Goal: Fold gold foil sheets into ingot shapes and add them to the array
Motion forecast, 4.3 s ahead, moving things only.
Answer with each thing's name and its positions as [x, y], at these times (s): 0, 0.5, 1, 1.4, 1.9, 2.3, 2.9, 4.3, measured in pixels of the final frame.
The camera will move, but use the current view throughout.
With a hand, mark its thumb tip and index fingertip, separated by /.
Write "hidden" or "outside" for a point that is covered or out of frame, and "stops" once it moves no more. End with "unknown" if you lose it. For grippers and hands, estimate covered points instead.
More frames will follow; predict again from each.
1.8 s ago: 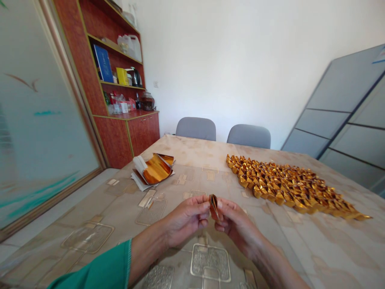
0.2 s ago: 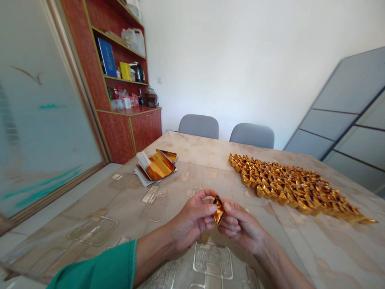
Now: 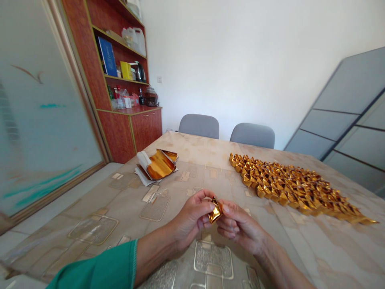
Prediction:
left hand: [218, 208]/[214, 199] [215, 201]/[217, 197] [216, 204]/[214, 197] [216, 204]/[213, 198] [213, 203]/[212, 194] [214, 206]/[214, 196] [217, 211]/[214, 197] [217, 205]/[218, 197]
right hand: [224, 207]/[222, 213] [226, 203]/[219, 204] [223, 202]/[218, 205] [221, 203]/[217, 205] [222, 204]/[218, 206] [221, 205]/[216, 207] [221, 204]/[216, 205] [226, 203]/[221, 205]

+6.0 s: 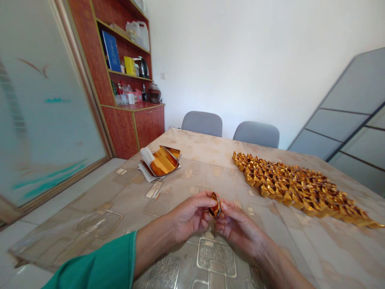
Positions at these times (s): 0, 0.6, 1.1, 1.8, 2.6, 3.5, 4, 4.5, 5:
folded gold foil ingot: [215, 206] [216, 194] [217, 195] [272, 191] [260, 191] [257, 188] hidden hidden hidden
left hand: [219, 206]/[217, 200] [214, 196]/[210, 187] [215, 196]/[212, 189] [210, 192]/[209, 187] [212, 194]/[212, 190] [171, 166]/[175, 161] [167, 170]/[168, 173] [166, 165]/[165, 171] [164, 164]/[164, 169]
right hand: [222, 205]/[220, 207] [222, 203]/[222, 192] [221, 203]/[219, 198] [283, 199]/[281, 194] [262, 194]/[261, 195] [258, 192]/[257, 192] [252, 196]/[250, 196] stops

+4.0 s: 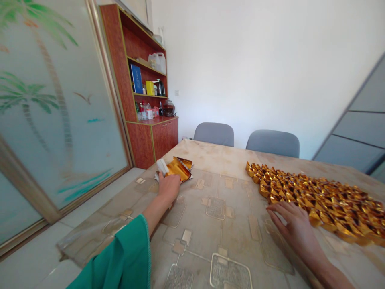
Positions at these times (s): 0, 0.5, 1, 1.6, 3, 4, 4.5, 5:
gold foil sheet with white back: hidden [174, 170] [177, 172] [208, 176] [226, 222] [227, 230] stops
left hand: [180, 180]/[181, 183] [179, 175]/[178, 181] [178, 174]/[178, 179] [205, 184]/[209, 182] [211, 213]/[211, 212] [209, 231]/[219, 214] [228, 278]/[233, 235] [215, 265]/[231, 238]
right hand: [269, 211]/[267, 211] [269, 212]/[266, 213] [268, 212]/[265, 214] [265, 209]/[260, 205] [253, 238]/[244, 237] [242, 229]/[242, 236] [240, 227]/[243, 235] [241, 225]/[246, 234]

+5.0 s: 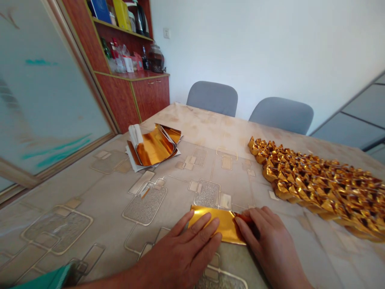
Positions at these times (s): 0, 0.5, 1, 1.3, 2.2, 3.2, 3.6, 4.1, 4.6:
gold foil sheet with white back: [218, 225] [219, 224] [223, 228] [223, 229] [221, 227] [222, 226] [226, 235] stops
left hand: [200, 271]/[225, 240] outside/[226, 244] outside/[228, 247] outside/[226, 247] [199, 243]/[200, 240] [201, 234]/[196, 236] [213, 251]/[208, 248] [211, 236]/[206, 234] [212, 226]/[204, 223]
right hand: [238, 219]/[242, 228] [238, 218]/[243, 227] [243, 258]/[229, 243] [247, 264]/[233, 255] [243, 252]/[239, 258] [259, 245]/[262, 257] [226, 265]/[224, 261] [223, 250]/[225, 261] [223, 239]/[226, 257]

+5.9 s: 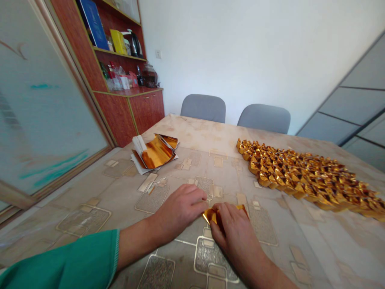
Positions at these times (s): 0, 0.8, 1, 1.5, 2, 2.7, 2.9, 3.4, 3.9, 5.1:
gold foil sheet with white back: [220, 214] [218, 219] [217, 221] [219, 221] [219, 213] [230, 202] [229, 233] [212, 228] [212, 229] [208, 220]
right hand: [217, 220]/[213, 217] [217, 228]/[213, 218] [220, 230]/[212, 217] [218, 238]/[215, 225] [223, 213]/[223, 223] [238, 212]/[237, 211] [230, 242]/[230, 240] [219, 233]/[207, 239] [226, 245]/[218, 249] [212, 230]/[215, 236]

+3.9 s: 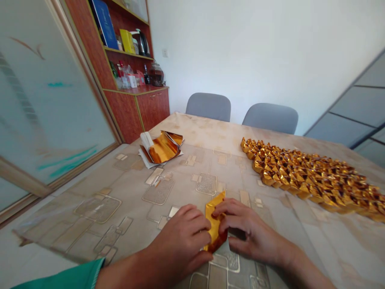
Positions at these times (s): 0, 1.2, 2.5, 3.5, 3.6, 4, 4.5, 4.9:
gold foil sheet with white back: [215, 222] [211, 213] [213, 217] [213, 220] [212, 220] [224, 208] [224, 218] [220, 211]
left hand: [215, 259]/[211, 249] [204, 287]/[216, 242] outside/[219, 243] [210, 229]/[214, 226] [209, 229]/[216, 217] [210, 211]/[214, 214] [217, 227]/[220, 228] [210, 232]/[225, 224]
right hand: [228, 238]/[220, 241] [214, 223]/[218, 229] [232, 254]/[215, 236] [216, 202]/[213, 203] [218, 203]/[215, 203] [234, 205]/[236, 213] [233, 229]/[229, 232] [230, 217]/[223, 221]

